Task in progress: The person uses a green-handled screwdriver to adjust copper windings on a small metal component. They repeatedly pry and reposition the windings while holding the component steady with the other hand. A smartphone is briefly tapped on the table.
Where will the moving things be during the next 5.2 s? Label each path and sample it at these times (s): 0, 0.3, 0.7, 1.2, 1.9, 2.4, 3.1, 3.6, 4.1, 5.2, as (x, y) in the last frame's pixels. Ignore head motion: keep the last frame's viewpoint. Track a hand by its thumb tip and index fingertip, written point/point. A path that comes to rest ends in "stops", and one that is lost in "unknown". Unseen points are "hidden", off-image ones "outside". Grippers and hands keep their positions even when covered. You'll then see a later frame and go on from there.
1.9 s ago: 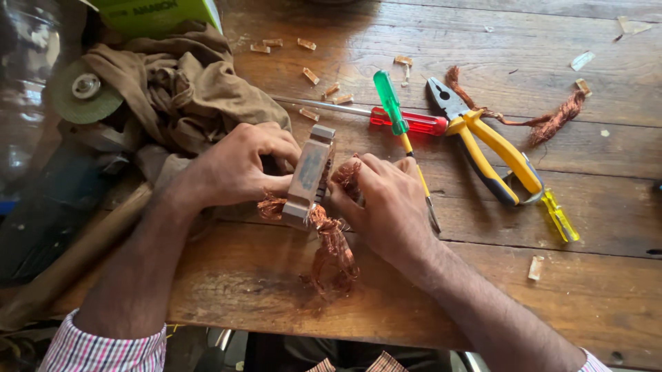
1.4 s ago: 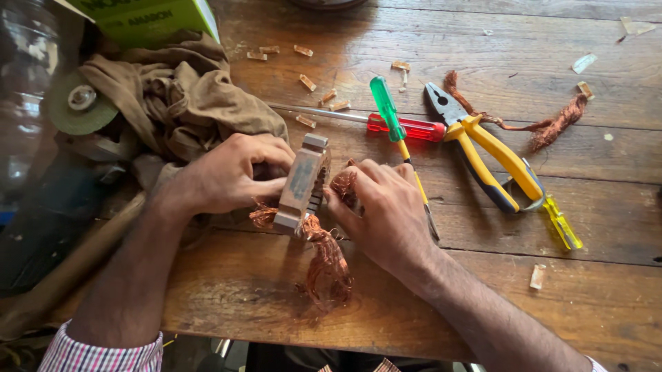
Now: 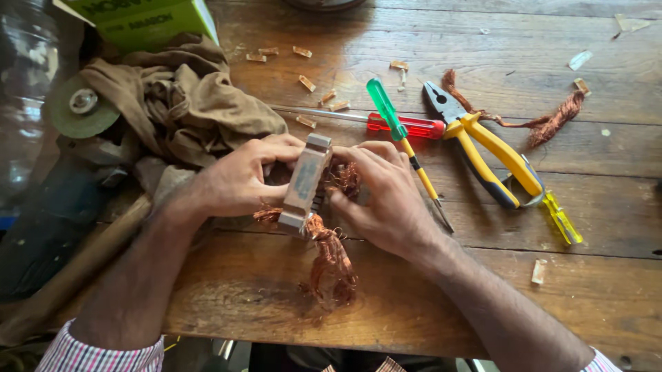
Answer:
left hand: (306, 198)/(327, 168) (307, 198)/(325, 165) (308, 192)/(326, 164) (309, 185)/(315, 173) (318, 194)/(327, 180) (311, 201)/(321, 186) (298, 195)/(303, 175) (299, 189)/(306, 174) (295, 186)/(300, 172) (296, 201)/(290, 188)
right hand: (333, 197)/(334, 151) (335, 199)/(337, 153) (336, 197)/(337, 153) (334, 197)/(356, 186) (332, 197)/(347, 188) (335, 196)/(332, 181) (336, 199)/(342, 185) (339, 207)/(343, 189) (333, 196)/(342, 185) (337, 209)/(333, 190)

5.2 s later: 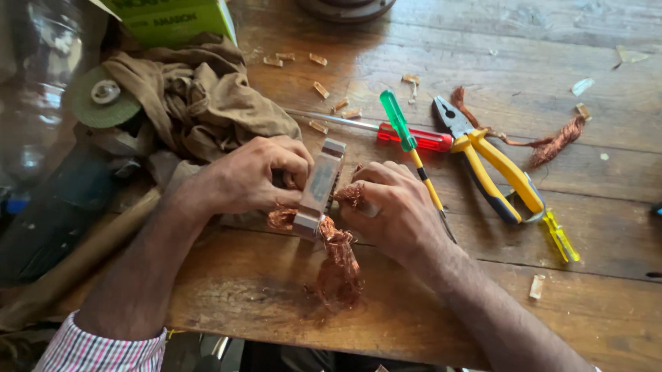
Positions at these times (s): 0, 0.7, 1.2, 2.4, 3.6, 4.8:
green-handled screwdriver: (411, 147) (411, 147) (411, 144) (409, 286) (400, 273) (412, 269)
left hand: (301, 203)/(296, 190) (315, 197)/(301, 186) (321, 191)/(338, 158) (320, 193)/(343, 163) (316, 192)/(338, 163) (319, 189)/(340, 156)
right hand: (341, 214)/(339, 195) (337, 201)/(357, 193) (405, 177)/(427, 168) (368, 247)/(361, 234) (356, 237)/(355, 226) (373, 229)/(367, 223)

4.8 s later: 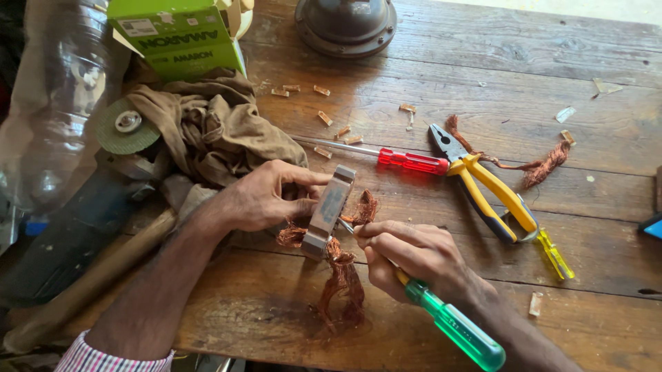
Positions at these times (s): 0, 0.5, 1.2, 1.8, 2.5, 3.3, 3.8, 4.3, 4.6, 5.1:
green-handled screwdriver: (413, 288) (402, 292) (418, 272) (519, 200) (385, 187) stops
left hand: (320, 210)/(340, 179) (319, 213)/(340, 183) (321, 212)/(342, 181) (315, 213)/(339, 177) (321, 209)/(325, 176) (335, 227)/(344, 209) (338, 222)/(350, 207) (328, 195)/(309, 205) (322, 209)/(305, 209) (328, 223)/(343, 210)
right hand: (373, 249)/(368, 243) (360, 256)/(360, 249) (371, 242)/(375, 243) (471, 172)/(458, 205) (391, 210)/(382, 188) (356, 217)/(359, 205) (357, 218)/(358, 204) (377, 198)/(375, 200) (363, 224)/(360, 202) (350, 221)/(361, 214)

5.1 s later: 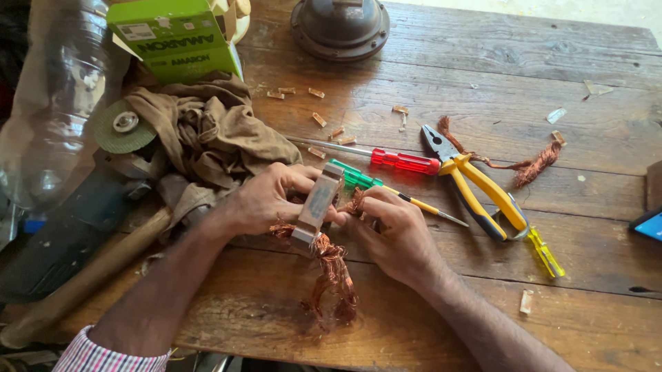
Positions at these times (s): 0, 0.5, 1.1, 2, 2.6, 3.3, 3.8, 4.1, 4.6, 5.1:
left hand: (324, 224)/(338, 211) (325, 229)/(336, 209) (319, 225)/(333, 203) (300, 221)/(302, 204) (300, 215)/(300, 204) (303, 215)/(307, 208) (310, 216)/(323, 190) (312, 219)/(330, 179) (313, 206)/(331, 166) (309, 208)/(331, 179)
right hand: (345, 222)/(356, 215) (347, 215)/(355, 215) (339, 227)/(339, 213) (339, 221)/(345, 209) (339, 229)/(339, 215) (342, 222)/(349, 203) (339, 226)/(348, 183) (338, 223)/(338, 167) (349, 218)/(356, 159) (393, 195)/(403, 188)

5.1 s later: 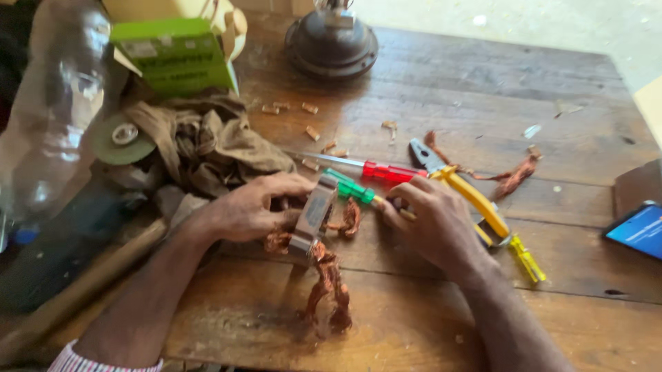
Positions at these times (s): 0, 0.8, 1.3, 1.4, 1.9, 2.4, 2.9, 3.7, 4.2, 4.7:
green-handled screwdriver: (378, 200) (440, 291) (395, 278) (397, 276) (393, 272) (417, 274) (443, 286) (414, 287) (423, 276) (435, 215)
right hand: (382, 207)/(391, 200) (387, 249)/(396, 255) (351, 245)/(352, 242) (350, 246)/(352, 242) (353, 249)/(344, 240) (376, 248)/(369, 238) (397, 246)/(388, 239) (374, 259)/(362, 248) (383, 255)/(372, 247) (405, 211)/(406, 195)

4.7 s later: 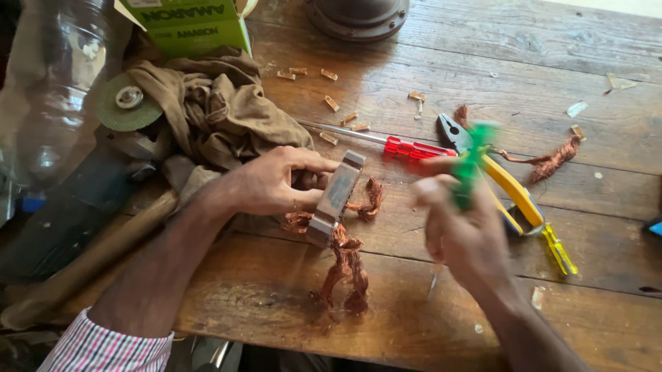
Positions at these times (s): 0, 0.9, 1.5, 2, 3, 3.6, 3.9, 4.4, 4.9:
metal stator with copper windings: (336, 196) (346, 205) (331, 198) (328, 199) (329, 195) (324, 195) (324, 195) (325, 191) (317, 185)
green-handled screwdriver: (462, 196) (381, 190) (381, 190) (414, 172) (441, 227) (401, 224) (403, 219) (395, 217) (479, 202)
left hand: (324, 203)/(345, 171) (329, 205)/(352, 170) (322, 205)/(343, 174) (325, 212)/(338, 175) (322, 199)/(346, 173) (319, 199)/(342, 174) (321, 199)/(342, 171) (318, 196)/(341, 174) (311, 194)/(335, 182)
right hand: (429, 190)/(430, 173) (359, 212)/(365, 174) (346, 210)/(358, 179) (377, 198)/(401, 113) (448, 255)/(460, 201) (390, 247)/(419, 208) (390, 237)/(420, 203) (370, 213)/(404, 199) (461, 173)/(496, 142)

